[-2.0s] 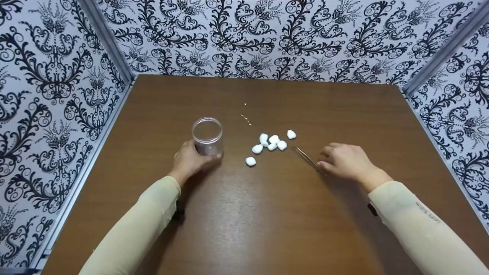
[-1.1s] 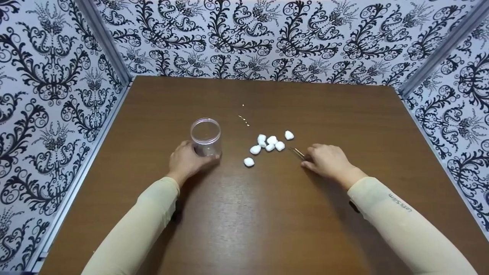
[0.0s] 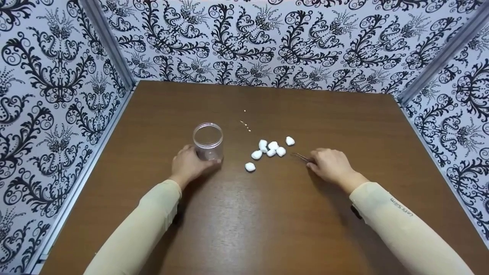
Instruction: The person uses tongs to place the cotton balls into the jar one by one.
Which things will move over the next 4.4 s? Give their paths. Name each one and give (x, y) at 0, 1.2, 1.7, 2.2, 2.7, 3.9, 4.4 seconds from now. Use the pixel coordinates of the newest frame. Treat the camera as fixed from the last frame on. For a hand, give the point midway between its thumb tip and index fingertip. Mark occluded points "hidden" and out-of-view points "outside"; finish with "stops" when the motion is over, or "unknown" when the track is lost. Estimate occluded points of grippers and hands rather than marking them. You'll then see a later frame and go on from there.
metal tweezers: (304, 158) (298, 148) (293, 150) (293, 150) (292, 150) (281, 139) (246, 125)
white cotton ball: (281, 151) (281, 151) (281, 151) (281, 151) (280, 151) (269, 141) (232, 127)
right hand: (313, 166) (305, 152) (300, 154) (301, 154) (300, 154) (289, 142) (255, 128)

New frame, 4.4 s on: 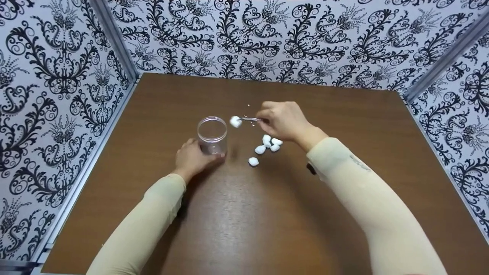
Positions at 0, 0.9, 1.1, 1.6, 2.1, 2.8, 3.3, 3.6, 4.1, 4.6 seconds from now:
metal tweezers: (251, 119) (234, 127) (235, 126) (285, 137) (312, 139) (308, 137) stops
white cotton ball: (236, 121) (220, 131) (223, 147) stops
right hand: (260, 123) (242, 129) (246, 129) (291, 140) (319, 143) (314, 141) (312, 143) (311, 143) (312, 141) (314, 139)

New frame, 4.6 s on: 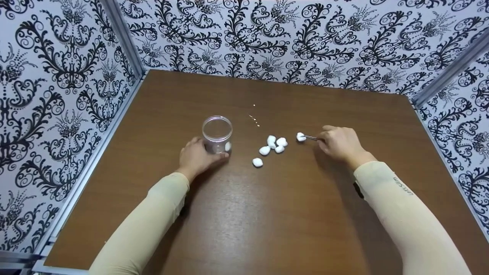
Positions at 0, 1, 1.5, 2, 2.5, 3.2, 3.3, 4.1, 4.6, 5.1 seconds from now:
metal tweezers: (314, 138) (261, 120) (238, 123) (237, 126) (273, 129) (299, 145) (297, 145) (293, 147) stops
white cotton ball: (301, 137) (248, 120) (225, 124) (221, 140) (219, 146) stops
right hand: (319, 142) (270, 124) (247, 126) (247, 130) (280, 134) (306, 149) (306, 149) (300, 151) stops

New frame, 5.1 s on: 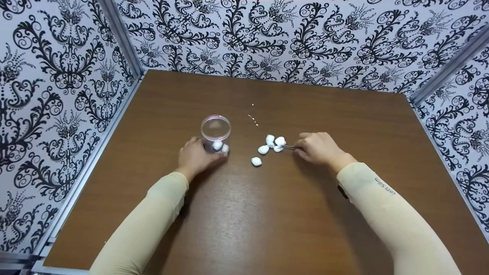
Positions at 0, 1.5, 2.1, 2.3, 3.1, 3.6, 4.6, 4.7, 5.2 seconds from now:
metal tweezers: (290, 147) (297, 144) (273, 123) (256, 116) (235, 125) (244, 126) (277, 155) (276, 156) (272, 157)
white cotton ball: (278, 148) (284, 146) (259, 125) (242, 119) (223, 129) (222, 143) stops
right hand: (297, 152) (304, 148) (280, 127) (263, 120) (244, 128) (256, 130) (287, 159) (286, 159) (281, 160)

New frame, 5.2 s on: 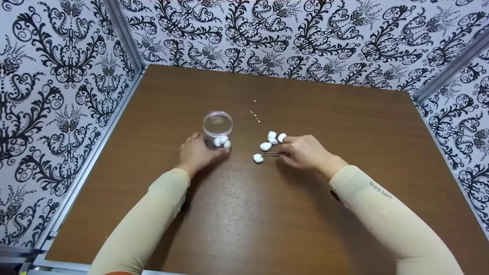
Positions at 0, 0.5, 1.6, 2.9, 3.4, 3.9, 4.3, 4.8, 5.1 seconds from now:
metal tweezers: (274, 154) (272, 156) (271, 156) (271, 156) (273, 154) (274, 136) (252, 115) (238, 121) (238, 121)
white cotton ball: (258, 158) (258, 158) (258, 158) (258, 159) (259, 156) (260, 138) (237, 118) (223, 125) (226, 140)
right hand: (283, 157) (281, 160) (282, 160) (283, 161) (283, 157) (283, 139) (261, 117) (247, 123) (249, 123)

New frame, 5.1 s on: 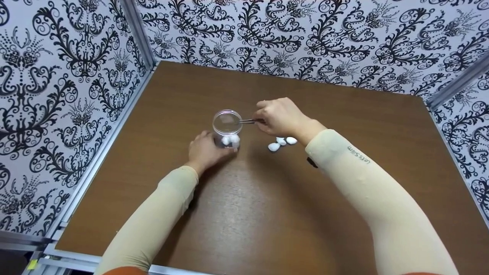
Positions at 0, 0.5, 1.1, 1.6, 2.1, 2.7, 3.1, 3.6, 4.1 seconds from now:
metal tweezers: (248, 121) (285, 128) (305, 141) (297, 140) (296, 141) (297, 140) (303, 142) (303, 138) (295, 128)
white cotton ball: (282, 142) (282, 142) (282, 142) (282, 142) (283, 142) (283, 143) (288, 144) (289, 139) (280, 129)
right hand: (259, 123) (292, 133) (313, 145) (304, 144) (304, 145) (305, 145) (311, 146) (312, 141) (305, 131)

